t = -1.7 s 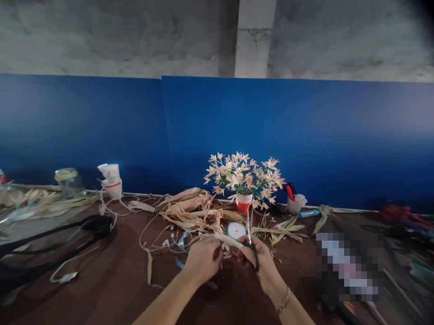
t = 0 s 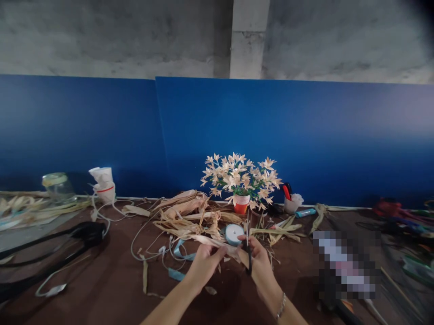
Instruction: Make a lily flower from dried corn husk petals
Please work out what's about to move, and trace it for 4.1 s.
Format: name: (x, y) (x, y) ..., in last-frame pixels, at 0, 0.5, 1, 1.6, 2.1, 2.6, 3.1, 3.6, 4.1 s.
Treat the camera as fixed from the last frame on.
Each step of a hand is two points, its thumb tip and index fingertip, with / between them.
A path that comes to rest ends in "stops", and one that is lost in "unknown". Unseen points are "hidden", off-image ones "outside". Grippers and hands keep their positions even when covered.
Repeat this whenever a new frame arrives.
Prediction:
black-handled scissors: (248, 245) (246, 249) (235, 265) (244, 249) (226, 262) (227, 256) (240, 251) (229, 258) (225, 263)
pale corn husk strip: (212, 241) (208, 245) (216, 246) (216, 236) (199, 236) (200, 234) (212, 232) (200, 221) (201, 223)
left hand: (228, 245)/(230, 253) (230, 249)/(230, 255) (229, 247)/(229, 254) (230, 248)/(230, 245) (218, 238)/(216, 244) (216, 237)/(212, 246) (229, 249)/(231, 248) (209, 230)/(208, 238) (213, 232)/(211, 240)
right hand: (234, 250)/(239, 240) (233, 252)/(237, 241) (237, 270)/(225, 251) (232, 253)/(236, 242) (215, 271)/(217, 270) (216, 265)/(222, 270) (229, 253)/(232, 259) (221, 266)/(221, 272) (216, 269)/(219, 277)

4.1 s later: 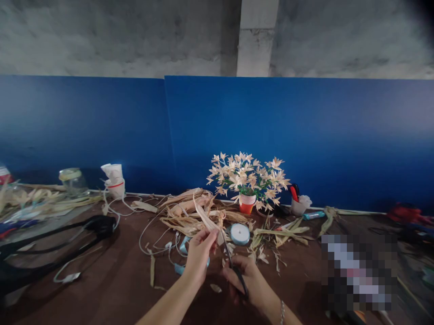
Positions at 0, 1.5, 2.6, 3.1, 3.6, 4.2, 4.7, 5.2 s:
black-handled scissors: (231, 262) (232, 262) (235, 265) stops
right hand: (222, 268)/(225, 275) (222, 267)/(226, 275) (228, 276)/(235, 283) (231, 279)/(236, 283) (232, 280)/(235, 284) (230, 287)/(232, 287) (232, 282)/(234, 287) (231, 279)/(235, 285)

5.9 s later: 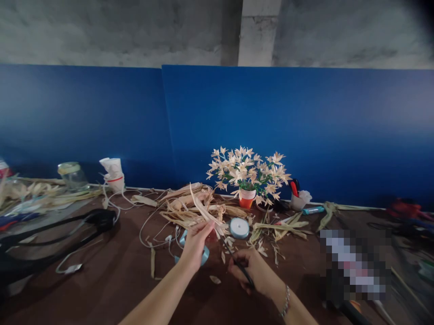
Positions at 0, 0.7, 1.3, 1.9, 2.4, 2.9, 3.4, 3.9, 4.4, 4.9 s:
black-handled scissors: (235, 260) (235, 259) (235, 260) (248, 244) (244, 246) (250, 240) (243, 247) (244, 247) (236, 252) (236, 253)
pale corn husk strip: (203, 211) (205, 219) (206, 218) (209, 218) (223, 225) (213, 218) (191, 226) stops
left hand: (214, 223)/(216, 227) (215, 225)/(216, 227) (216, 225)/(219, 228) (215, 224)/(218, 228) (229, 236)/(231, 242) (219, 227)/(221, 235) (228, 239)/(230, 241) (231, 240)/(231, 243) (228, 237)/(226, 239) (228, 237)/(226, 239)
right hand: (229, 268)/(230, 273) (228, 268)/(230, 271) (229, 268)/(230, 270) (238, 248)/(238, 247) (235, 249)/(234, 246) (241, 244)/(244, 251) (234, 252)/(238, 256) (234, 252)/(236, 254) (229, 263)/(231, 263) (228, 263)/(231, 263)

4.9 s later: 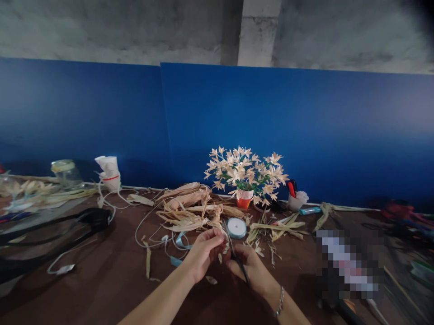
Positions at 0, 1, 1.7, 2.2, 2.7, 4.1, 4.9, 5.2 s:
black-handled scissors: (233, 253) (236, 255) (247, 239) (242, 244) (233, 252) (234, 257) (245, 242) (248, 243)
small corn husk petal: (224, 237) (224, 236) (234, 249) (230, 241) (223, 233) (219, 237) (217, 243) (220, 242)
left hand: (225, 237)/(223, 239) (224, 236)/(220, 239) (235, 255)/(231, 254) (229, 238)/(228, 243) (225, 235)/(221, 241) (222, 238)/(218, 245) (219, 240)/(217, 242) (221, 243)/(222, 247)
right hand: (225, 263)/(227, 263) (228, 262)/(230, 265) (236, 244)/(239, 251) (233, 247)/(235, 251) (227, 262)/(228, 263) (228, 266)/(232, 271) (241, 250)/(245, 246) (252, 251)/(254, 247)

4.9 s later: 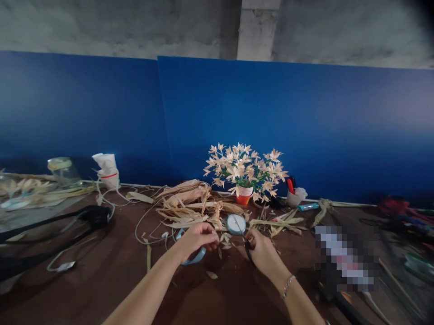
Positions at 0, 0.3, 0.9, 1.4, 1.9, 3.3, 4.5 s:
black-handled scissors: (245, 238) (248, 239) (254, 246) (255, 253) (260, 256) stops
small corn husk petal: (217, 239) (220, 238) (225, 248) (230, 251) hidden hidden hidden
long greenish husk strip: hidden hidden hidden hidden hidden (230, 171) (253, 206)
tan husk leaf: hidden hidden hidden hidden (284, 218) (257, 214) hidden
left hand: (219, 236)/(217, 238) (221, 239)/(222, 243) (227, 251)/(231, 254) (226, 254)/(234, 252) (229, 246)/(235, 245) (234, 186)/(235, 187) (249, 218)/(248, 219)
right hand: (241, 246)/(245, 242) (252, 247)/(254, 242) (251, 257)/(255, 242) (251, 264)/(250, 249) (268, 220)/(263, 221) (289, 176)/(281, 172) (266, 207)/(267, 212)

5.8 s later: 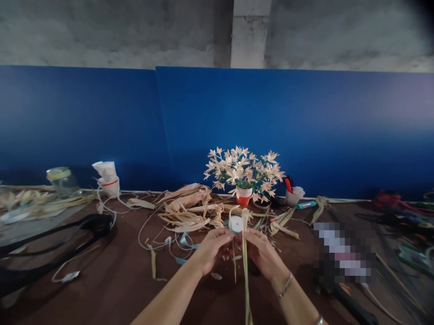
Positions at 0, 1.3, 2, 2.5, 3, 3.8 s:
long greenish husk strip: (244, 248) (236, 238) (236, 234) (246, 244) (264, 224) hidden
thin husk sliver: hidden hidden hidden (206, 213) (220, 218) (238, 236)
left hand: (235, 235)/(234, 241) (237, 235)/(236, 241) (233, 238)/(235, 244) (217, 228)/(217, 233) (225, 225)/(223, 232) (236, 238)/(237, 243)
right hand: (244, 233)/(243, 239) (235, 239)/(236, 248) (236, 240)/(238, 245) (255, 228)/(255, 233) (265, 221)/(266, 227) (237, 239)/(237, 242)

